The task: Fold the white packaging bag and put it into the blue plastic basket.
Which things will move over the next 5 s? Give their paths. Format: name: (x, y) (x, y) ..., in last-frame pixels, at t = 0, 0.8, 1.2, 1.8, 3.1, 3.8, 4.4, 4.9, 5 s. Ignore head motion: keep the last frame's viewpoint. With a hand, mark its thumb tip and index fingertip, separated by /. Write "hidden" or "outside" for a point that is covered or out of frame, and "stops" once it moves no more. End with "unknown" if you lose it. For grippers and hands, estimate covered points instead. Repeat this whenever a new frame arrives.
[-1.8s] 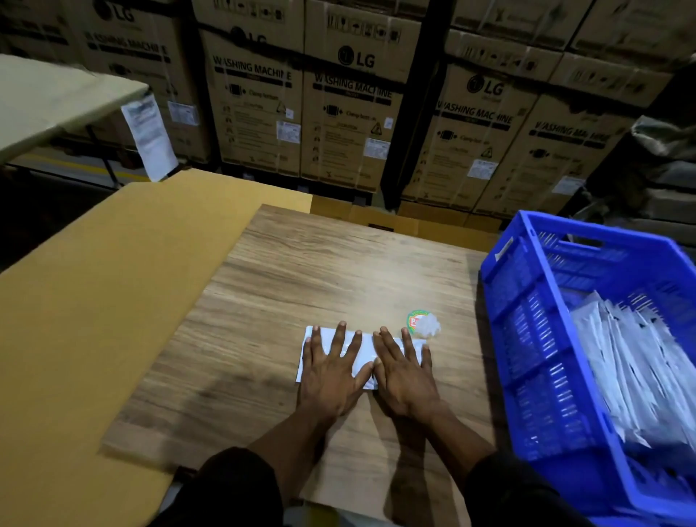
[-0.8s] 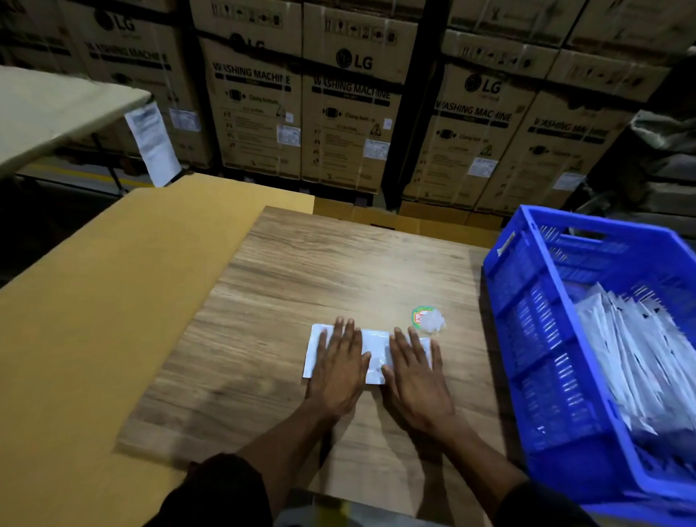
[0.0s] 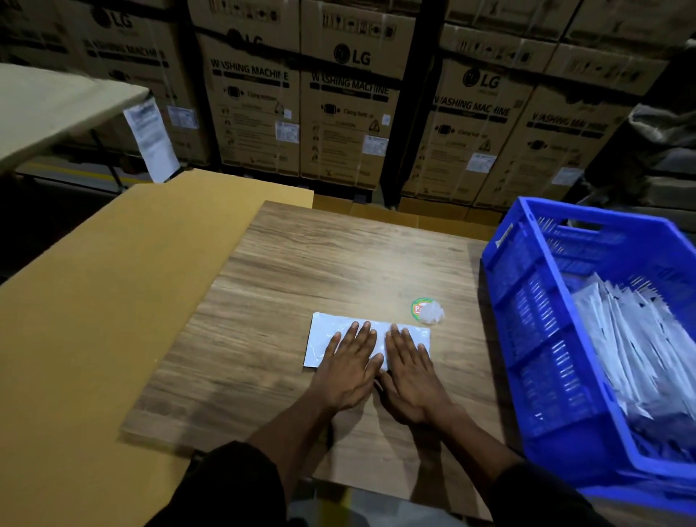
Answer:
white packaging bag with black stripe: (368, 346) (368, 343) (367, 343) (367, 344) (364, 345) (369, 346) (363, 335) (368, 322) (366, 334)
left hand: (376, 350)/(371, 334) (367, 352)/(358, 344) (360, 343)/(354, 323) (363, 348)/(356, 323) (365, 357)/(358, 336) (360, 358)/(355, 327) (334, 346)/(348, 328) (346, 328)/(344, 290) (354, 344)/(356, 309)
right hand: (381, 372)/(391, 333) (385, 353)/(387, 347) (378, 349)/(375, 324) (371, 344)/(371, 321) (377, 360)/(379, 330) (379, 377)/(392, 328) (384, 374)/(366, 343) (405, 339)/(386, 330) (409, 339)/(391, 330)

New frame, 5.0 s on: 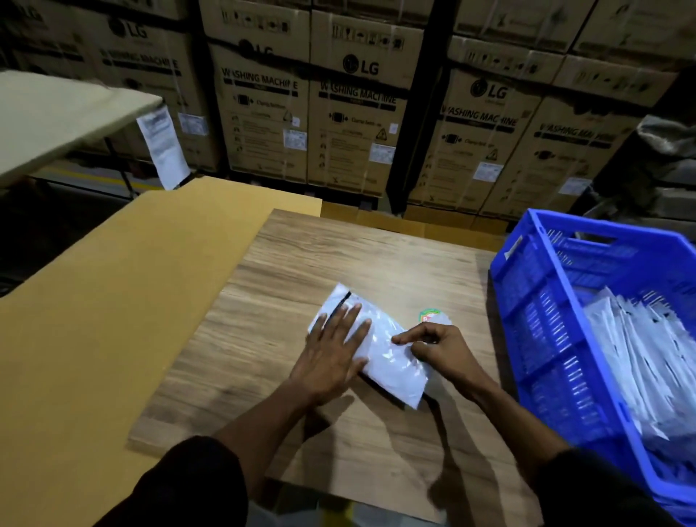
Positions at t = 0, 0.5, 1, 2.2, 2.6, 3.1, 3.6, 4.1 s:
white packaging bag with black stripe: (374, 346) (374, 359) stops
left hand: (362, 355)/(364, 320) (377, 380)/(366, 353) (387, 387)/(384, 357) (386, 387)/(386, 352) (383, 395)/(379, 370) (369, 364)/(355, 347) (368, 360)/(349, 334) (359, 360)/(342, 338)
right hand: (418, 351)/(400, 342) (400, 383)/(401, 355) (395, 391)/(401, 359) (408, 398)/(418, 358) (400, 396)/(405, 363) (391, 404)/(396, 361) (392, 400)/(395, 358) (382, 375)/(382, 344)

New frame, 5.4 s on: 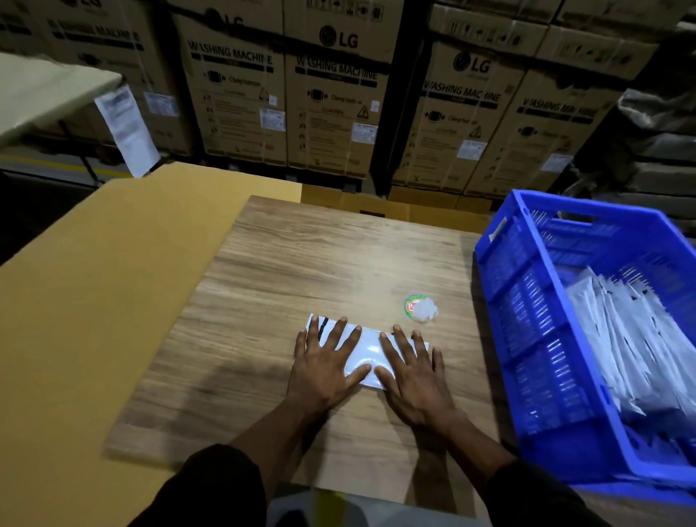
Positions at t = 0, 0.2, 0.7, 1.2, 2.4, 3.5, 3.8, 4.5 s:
white packaging bag with black stripe: (365, 355) (365, 355) (359, 359) (360, 359) (371, 347) (379, 356) stops
left hand: (368, 362)/(355, 334) (367, 362)/(354, 336) (379, 359)/(381, 345) (369, 368)/(370, 342) (342, 346)/(343, 305) (386, 379)/(373, 354) (379, 353)/(373, 351) (375, 363)/(368, 332)
right hand: (381, 368)/(385, 335) (384, 371)/(388, 336) (389, 369)/(391, 350) (388, 373)/(391, 341) (411, 351)/(390, 350) (386, 390)/(391, 352) (382, 389)/(389, 355) (397, 384)/(400, 347)

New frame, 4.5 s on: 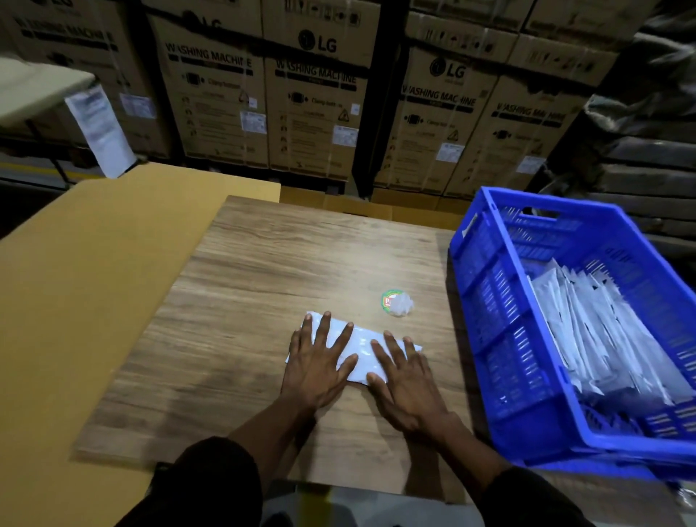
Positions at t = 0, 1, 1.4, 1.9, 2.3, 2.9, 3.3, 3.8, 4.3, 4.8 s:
white packaging bag with black stripe: (357, 352) (357, 356) (356, 357) (360, 348) (346, 325) (429, 293) (632, 259) outside outside outside
left hand: (352, 357)/(345, 327) (345, 364)/(337, 332) (343, 362)/(339, 332) (311, 355)/(335, 340) (316, 338)/(319, 293) (379, 327)/(370, 302) (597, 285)/(587, 243) (646, 389)/(641, 341) (675, 361)/(661, 319) (695, 367)/(662, 342)
right hand: (372, 376)/(376, 340) (381, 375)/(389, 338) (375, 395)/(372, 351) (367, 406)/(344, 382) (363, 370)/(359, 368) (433, 314)/(418, 295) (626, 279)/(616, 256) outside outside outside/(686, 322)

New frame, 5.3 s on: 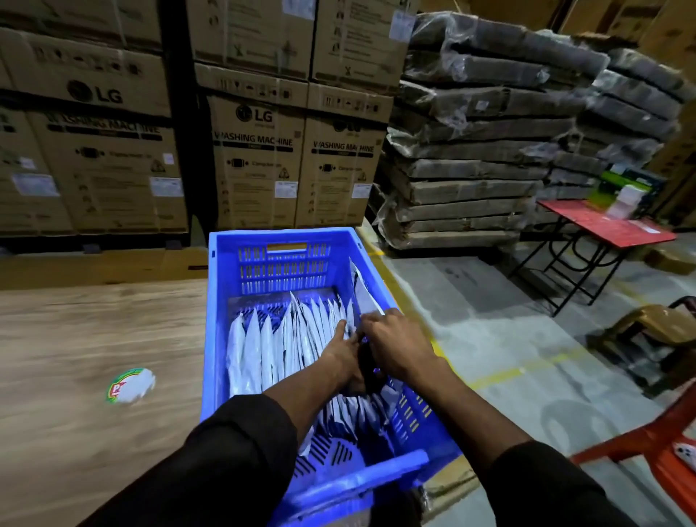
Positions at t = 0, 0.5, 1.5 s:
white packaging bag with black stripe: (374, 326) (365, 337) (371, 355)
left hand: (375, 375)/(380, 351) (369, 380)/(364, 354) (321, 362)/(302, 331)
right hand: (374, 337)/(365, 328) (359, 345)/(356, 335) (325, 359)/(321, 332)

